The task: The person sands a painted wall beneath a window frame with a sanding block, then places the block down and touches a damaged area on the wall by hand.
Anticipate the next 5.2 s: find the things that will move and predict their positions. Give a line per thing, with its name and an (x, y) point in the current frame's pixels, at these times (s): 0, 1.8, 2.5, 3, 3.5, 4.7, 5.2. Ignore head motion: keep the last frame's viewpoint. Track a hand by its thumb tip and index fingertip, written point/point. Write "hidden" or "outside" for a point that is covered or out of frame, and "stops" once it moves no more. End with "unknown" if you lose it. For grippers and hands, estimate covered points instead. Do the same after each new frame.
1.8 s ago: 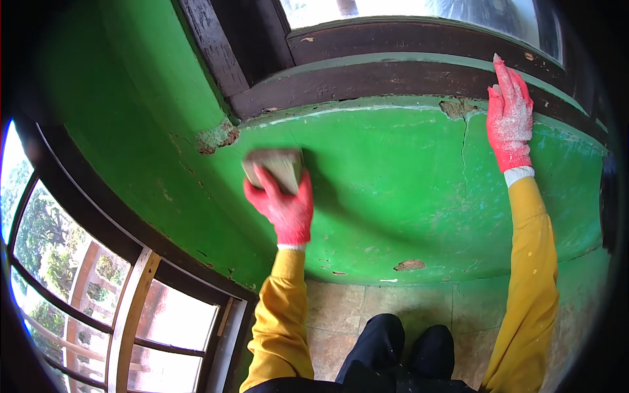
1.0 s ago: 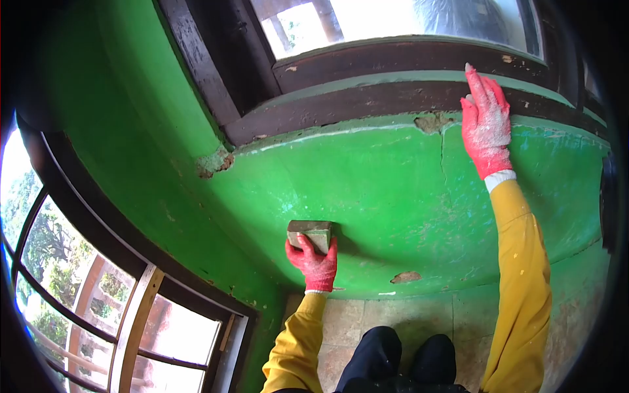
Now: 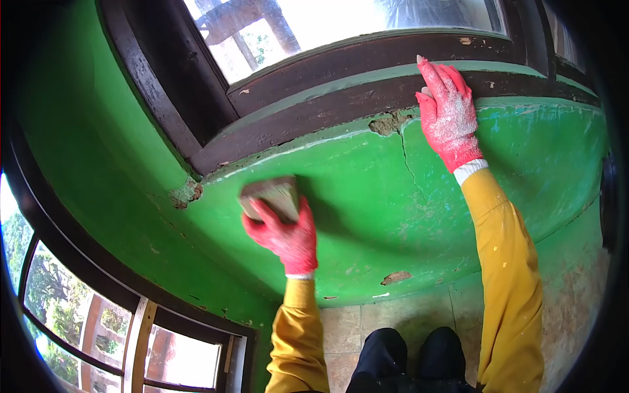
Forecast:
sanding block: (270, 198) hidden (361, 226) (371, 236) (403, 202) (404, 230) (430, 190)

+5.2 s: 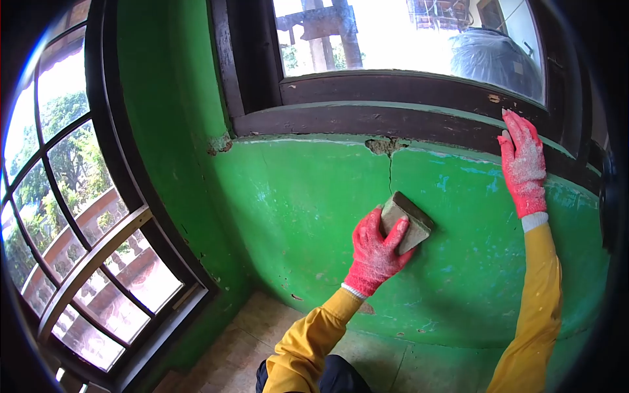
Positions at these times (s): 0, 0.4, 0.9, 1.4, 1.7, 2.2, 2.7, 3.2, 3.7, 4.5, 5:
sanding block: (407, 222) (268, 139) (244, 131) (230, 144) (370, 165) (374, 169) (330, 159) (276, 162) (311, 168) (392, 184) (359, 164)
left hand: (407, 240)/(395, 208) (296, 144)/(251, 138) (276, 132)/(236, 123) (254, 140)/(217, 137) (373, 188)/(348, 142) (374, 181)/(345, 146) (338, 167)/(304, 142) (287, 166)/(256, 154) (251, 166)/(226, 159) (392, 208)/(376, 166) (363, 180)/(325, 140)
right hand: (504, 135)/(505, 110) (505, 133)/(504, 108) (502, 137)/(498, 108) (500, 141)/(497, 110) (500, 142)/(498, 112) (493, 143)/(500, 117) (494, 142)/(500, 114) (492, 143)/(499, 116) (492, 143)/(497, 118) (504, 142)/(498, 114) (505, 142)/(499, 112)

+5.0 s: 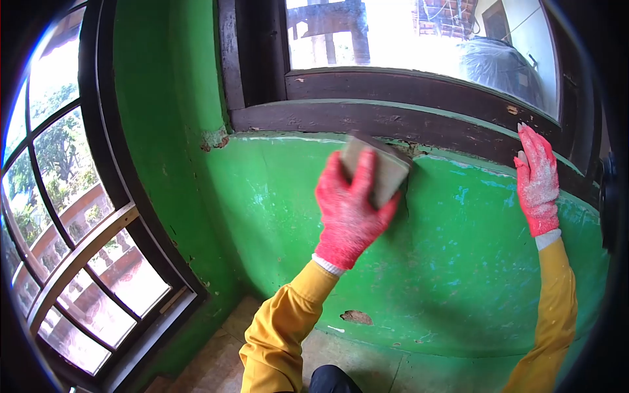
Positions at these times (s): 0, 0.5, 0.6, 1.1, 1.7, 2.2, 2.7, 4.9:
sanding block: (375, 169) (278, 148) (301, 151) (308, 136) (378, 160) hidden hidden hidden
left hand: (377, 187)/(339, 140) (298, 157)/(250, 134) (314, 167)/(271, 130) (320, 156)/(281, 115) (377, 188)/(358, 137) unknown

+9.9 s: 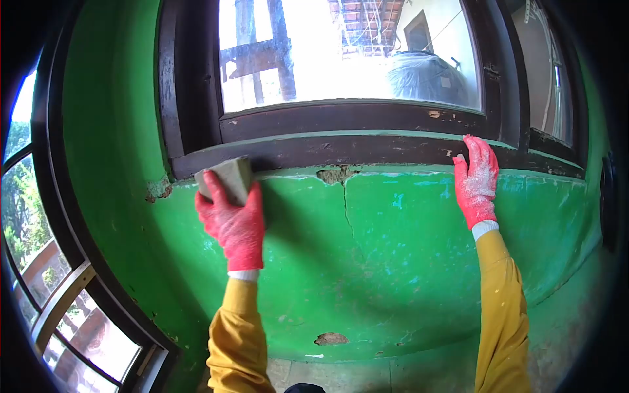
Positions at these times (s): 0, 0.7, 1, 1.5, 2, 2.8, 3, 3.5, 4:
sanding block: (226, 182) (322, 181) (199, 180) (204, 174) (250, 263) (273, 243) (281, 212) (328, 184) (359, 190)
left hand: (256, 186)/(203, 171) (297, 218)/(274, 186) (260, 308)/(246, 292) (236, 318)/(227, 305) (225, 319)/(223, 307) (232, 326)/(229, 313) (237, 325)/(233, 313) (242, 328)/(239, 315) (251, 326)/(246, 314)
right hand: (460, 157)/(468, 137) (306, 214)/(332, 180) (206, 222)/(196, 174) (206, 208)/(201, 169) (266, 288)/(243, 266) (284, 268)/(265, 241) (285, 238)/(276, 204) (319, 219)/(324, 182) (345, 215)/(361, 176)

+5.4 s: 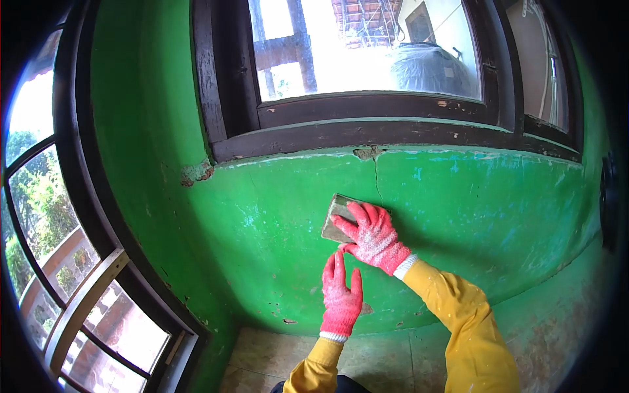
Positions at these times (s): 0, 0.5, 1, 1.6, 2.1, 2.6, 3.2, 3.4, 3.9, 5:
sanding block: (343, 219) (346, 186) (364, 203) (362, 168) (368, 194) (379, 215) (346, 168) (344, 178) (303, 137) (310, 134)
left hand: (356, 271)/(337, 251) (376, 193)/(328, 189) (382, 216)/(359, 192) (383, 182)/(357, 153) (380, 212)/(367, 182) (390, 231)/(380, 205) (366, 182)/(344, 155) (365, 192)/(342, 167) (333, 145)/(293, 126) (330, 154)/(304, 119)
right hand: (345, 248)/(333, 218) (404, 135)/(402, 107) (409, 134)/(410, 113) stops

